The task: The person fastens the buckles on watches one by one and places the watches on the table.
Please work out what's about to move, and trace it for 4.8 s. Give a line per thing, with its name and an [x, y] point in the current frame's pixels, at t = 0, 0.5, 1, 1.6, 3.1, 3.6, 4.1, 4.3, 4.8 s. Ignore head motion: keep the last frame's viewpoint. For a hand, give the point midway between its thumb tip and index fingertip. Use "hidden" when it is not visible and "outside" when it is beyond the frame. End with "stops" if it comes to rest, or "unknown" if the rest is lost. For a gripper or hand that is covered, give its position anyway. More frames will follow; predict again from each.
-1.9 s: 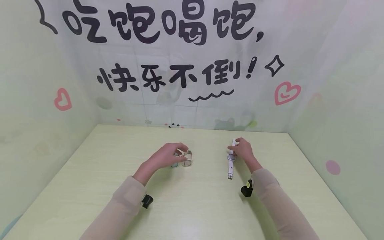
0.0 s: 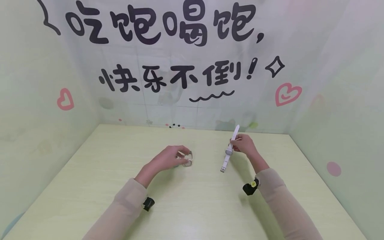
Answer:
white wristwatch: [229, 151] [226, 148] [219, 144] [210, 142] [197, 143] [195, 143] [196, 145] stops
left hand: [184, 157] [186, 159] [188, 160] [193, 162] [194, 153] [192, 148] [185, 143] [182, 139] [179, 136]
right hand: [225, 142] [222, 137] [216, 133] [206, 132] [194, 134] stops

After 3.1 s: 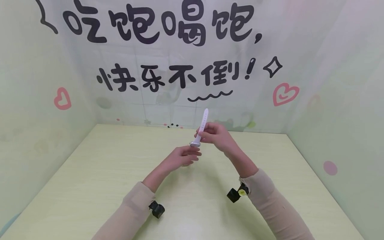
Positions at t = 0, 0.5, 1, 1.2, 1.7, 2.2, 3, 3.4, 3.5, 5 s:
left hand: [193, 152] [191, 148] [184, 143] [180, 139] [178, 136] [177, 133] [175, 133] [175, 132] [175, 132] [178, 134]
right hand: [193, 133] [193, 133] [193, 133] [193, 134] [192, 135] [192, 137] [189, 140] stops

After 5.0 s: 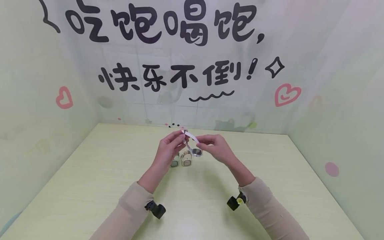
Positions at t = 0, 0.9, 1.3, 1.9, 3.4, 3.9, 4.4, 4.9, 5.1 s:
left hand: [180, 134] [182, 136] [185, 138] [187, 139] [189, 141] [190, 144] [189, 143] stops
right hand: [190, 143] [190, 138] [187, 137] [186, 138] [191, 133] [197, 129] [194, 133] stops

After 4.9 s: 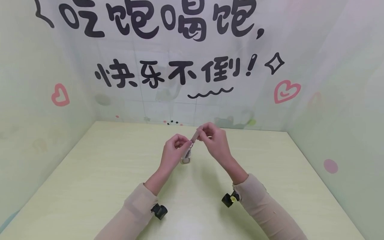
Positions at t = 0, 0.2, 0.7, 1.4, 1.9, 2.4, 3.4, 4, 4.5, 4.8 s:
right hand: [193, 131] [192, 132] [189, 134] [190, 138] [193, 134] [194, 130] [191, 134] [191, 138] [191, 139] [189, 141]

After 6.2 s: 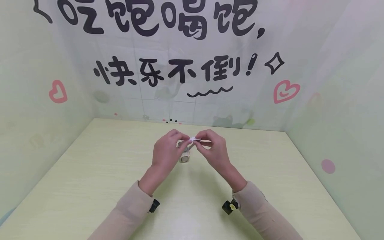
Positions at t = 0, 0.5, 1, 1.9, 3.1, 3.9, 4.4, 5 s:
left hand: [184, 141] [182, 144] [178, 148] [175, 145] [176, 141] [182, 142] [179, 138] [183, 139]
right hand: [190, 141] [187, 144] [181, 148] [185, 144] [187, 142] [187, 142] [187, 142] [191, 139]

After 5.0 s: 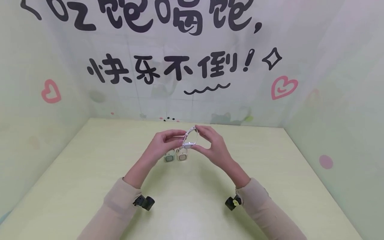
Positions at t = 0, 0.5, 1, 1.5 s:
white wristwatch: [190, 141] [193, 139] [195, 141] [197, 147]
left hand: [180, 137] [184, 137] [187, 139] [189, 146]

